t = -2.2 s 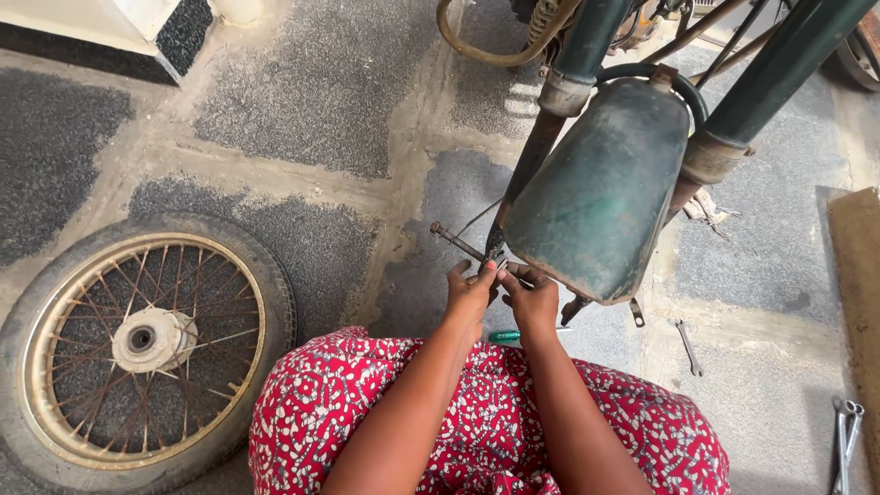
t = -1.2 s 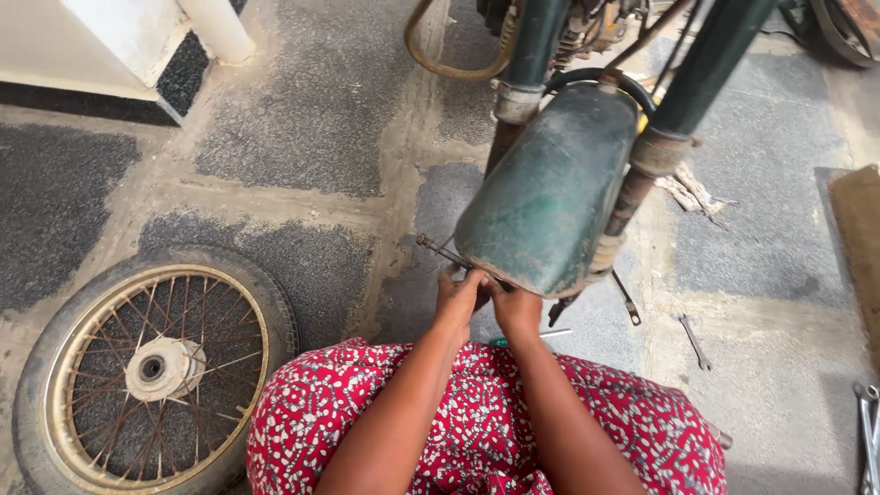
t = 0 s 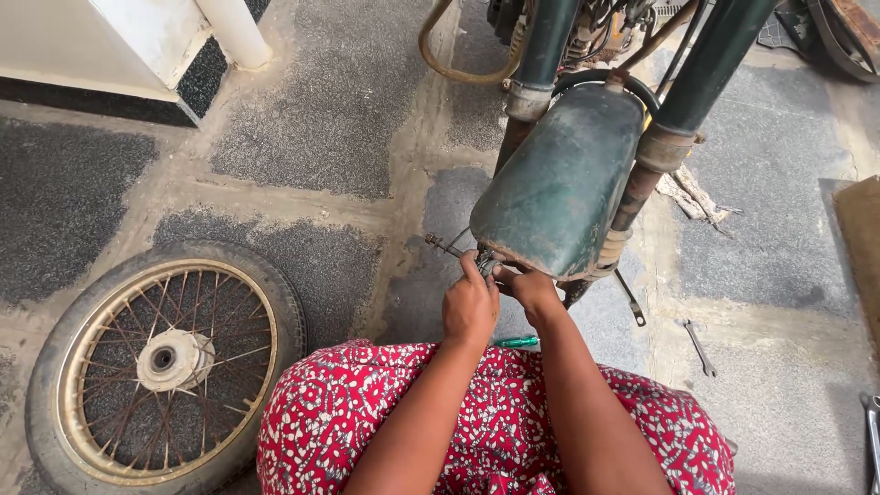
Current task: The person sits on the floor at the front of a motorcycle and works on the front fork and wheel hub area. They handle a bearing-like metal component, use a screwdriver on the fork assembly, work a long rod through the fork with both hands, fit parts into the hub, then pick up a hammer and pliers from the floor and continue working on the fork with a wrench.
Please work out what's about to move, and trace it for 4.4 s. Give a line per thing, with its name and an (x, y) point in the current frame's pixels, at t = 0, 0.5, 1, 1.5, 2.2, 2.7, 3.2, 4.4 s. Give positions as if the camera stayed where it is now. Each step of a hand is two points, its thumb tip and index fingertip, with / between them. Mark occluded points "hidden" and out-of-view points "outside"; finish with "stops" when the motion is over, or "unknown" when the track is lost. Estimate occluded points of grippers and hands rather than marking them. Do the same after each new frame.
small open-ended wrench: (698, 348) (698, 348) (698, 348) (698, 348) (680, 340) (676, 337) (672, 348) (676, 335)
motorcycle front fork with green fender: (561, 182) (561, 182) (561, 182) (561, 182) (518, 161) (468, 165) (421, 178) (483, 175)
left hand: (492, 278)/(471, 253) (491, 275)/(449, 238) (464, 249)/(418, 208) (305, 238)/(281, 213) (336, 264)/(333, 256) (324, 246)/(332, 243) (271, 252)/(280, 245) (352, 263)/(350, 265)
right hand: (498, 269)/(498, 254) (504, 265)/(509, 243) outside (696, 494)/(691, 487) (674, 377)/(668, 351) (661, 374)/(668, 352) (668, 375)/(664, 367) (675, 342)/(661, 344)

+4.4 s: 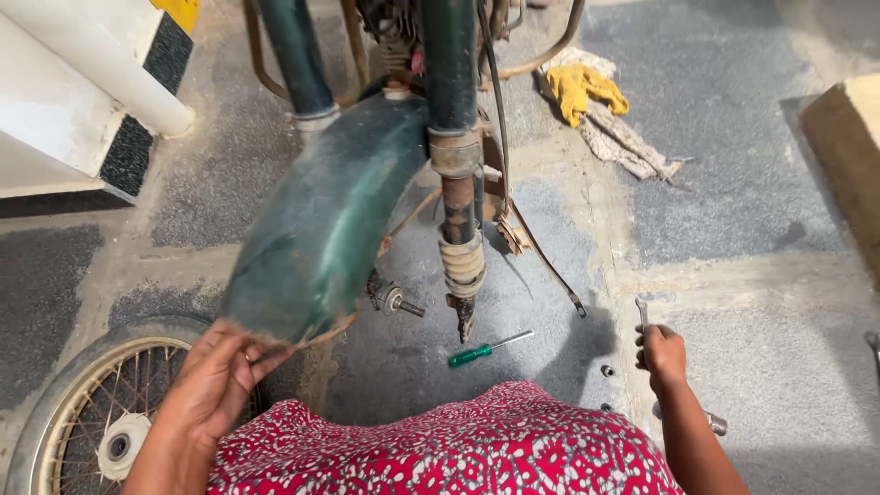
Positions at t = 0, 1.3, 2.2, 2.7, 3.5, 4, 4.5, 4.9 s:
small open-ended wrench: (643, 322) (598, 152) (559, 160) (554, 160) (567, 169) (579, 175) (591, 144) (604, 131)
motorcycle front fork with green fender: (327, 220) (432, 218) (429, 212) (370, 212) (397, 207) (345, 207) (339, 221) (332, 239)
left hand: (248, 329)/(251, 331) (386, 278)/(390, 312) (349, 266)/(376, 301) (316, 332)/(289, 246) (366, 299)/(363, 282) (264, 292)/(263, 274) (355, 93)/(342, 88) (412, 92)/(378, 97)
right hand: (649, 328)/(637, 331) (609, 166)/(614, 151) (577, 179)/(586, 161) (574, 182)/(578, 162) (580, 196)/(584, 167) (592, 205)/(597, 180) (599, 177)/(601, 157) (605, 166)/(608, 143)

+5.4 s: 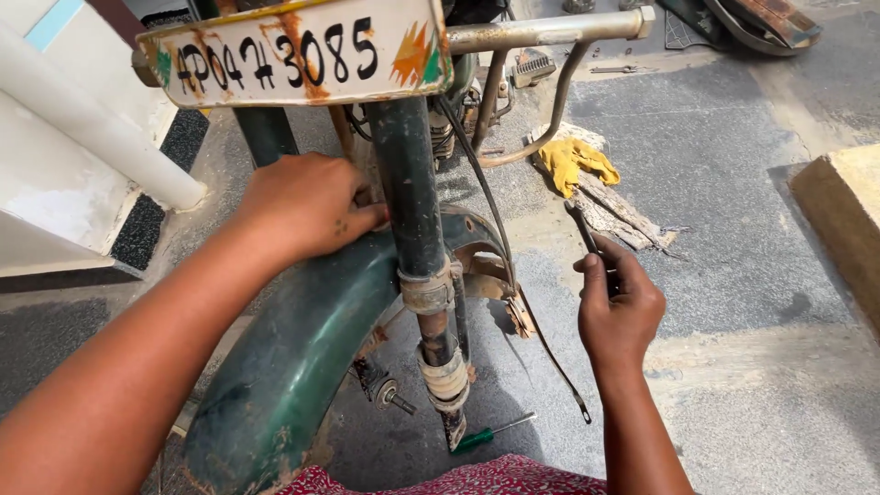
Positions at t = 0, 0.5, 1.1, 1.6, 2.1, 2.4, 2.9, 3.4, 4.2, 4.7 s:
small open-ended wrench: (587, 237) (591, 238) (570, 237) (562, 239) (655, 250) (703, 435) (560, 322) (727, 390) (417, 232) (402, 218)
motorcycle front fork with green fender: (296, 351) (315, 351) (352, 341) (344, 347) (305, 349) (285, 303) (336, 322) (370, 312) (360, 306) (364, 297)
left hand: (383, 219)/(353, 208) (392, 217)/(369, 207) (422, 208)/(415, 203) (415, 214)/(406, 205) (377, 202)/(360, 203) (320, 251)/(311, 229) (279, 437)/(298, 384) (338, 415)/(329, 385) (343, 431)/(336, 401) (341, 439)/(340, 410)
right hand: (592, 258)/(594, 236) (596, 259)/(599, 241) (577, 259)/(581, 242) (569, 261)/(572, 243) (659, 272)/(658, 257) (709, 455)/(704, 441) (542, 332)/(531, 293) (719, 406)/(804, 326) (411, 230)/(423, 221) (394, 216)/(411, 212)

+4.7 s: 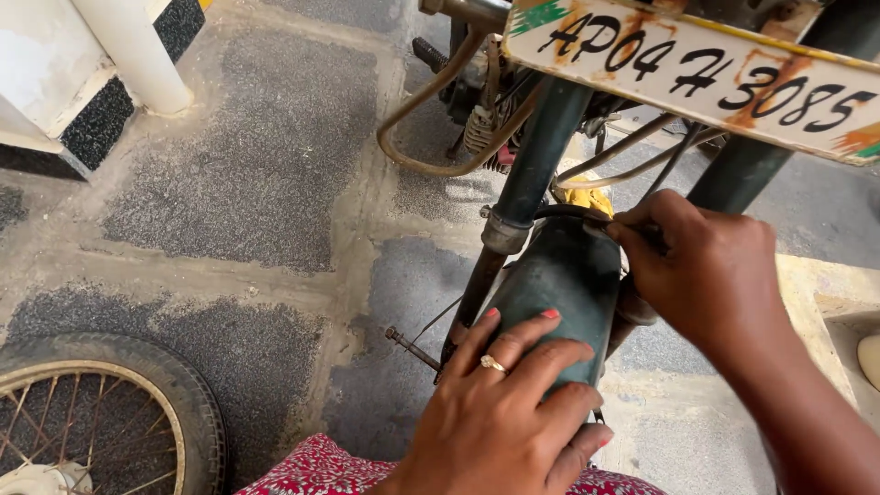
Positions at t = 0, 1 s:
small open-ended wrench: (626, 230) (631, 247)
right hand: (616, 226)/(641, 227) (629, 268)/(647, 262)

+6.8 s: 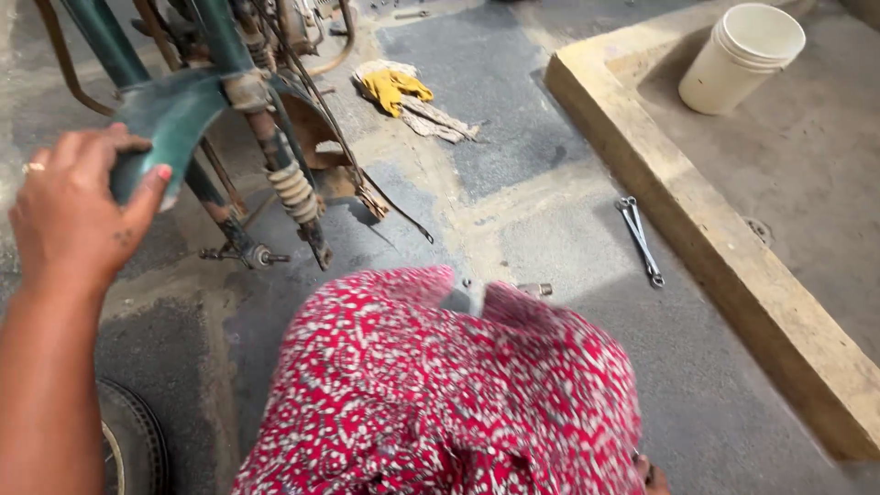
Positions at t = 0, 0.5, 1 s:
green-handled screwdriver: hidden (642, 298) (593, 193)
motorcycle front fork with green fender: (168, 127) (115, 270) (115, 270)
left hand: (163, 172)/(136, 153) (513, 227)/(513, 209) (594, 189)/(589, 188)

